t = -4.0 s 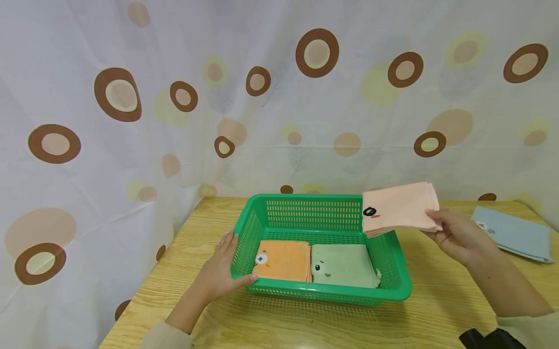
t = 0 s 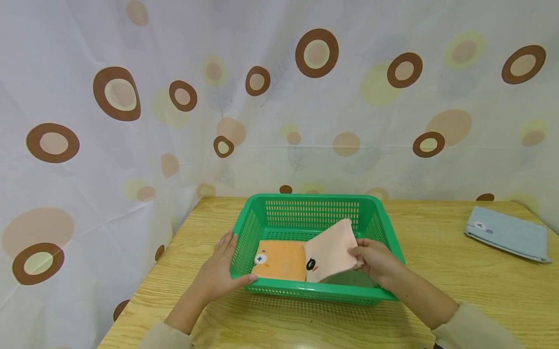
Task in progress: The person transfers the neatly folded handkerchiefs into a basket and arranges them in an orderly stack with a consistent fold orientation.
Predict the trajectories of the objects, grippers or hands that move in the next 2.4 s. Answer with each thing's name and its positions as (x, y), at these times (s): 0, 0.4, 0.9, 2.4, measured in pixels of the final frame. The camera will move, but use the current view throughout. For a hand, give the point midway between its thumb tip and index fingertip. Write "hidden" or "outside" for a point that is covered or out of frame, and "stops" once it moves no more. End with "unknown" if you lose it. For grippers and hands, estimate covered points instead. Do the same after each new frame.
folded pink handkerchief: (333, 251) (337, 255) (340, 258) (344, 263)
right hand: (350, 245) (361, 248) (370, 244) (394, 221)

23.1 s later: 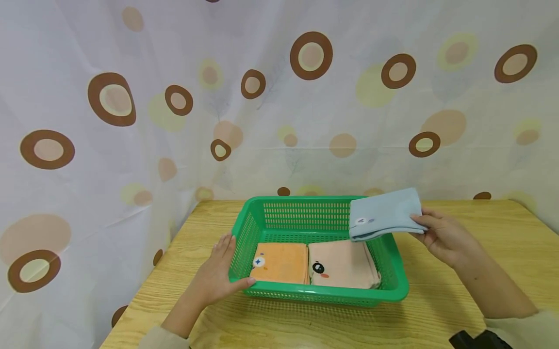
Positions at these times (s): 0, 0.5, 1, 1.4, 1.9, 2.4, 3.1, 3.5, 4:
folded light blue handkerchief: (386, 213) (376, 217) (367, 218) (357, 220) (350, 223) (341, 226) (329, 229) (320, 231) (308, 234)
right hand: (410, 210) (400, 213) (392, 214) (382, 214) (373, 217) (368, 218) (352, 221) (345, 223) (332, 225)

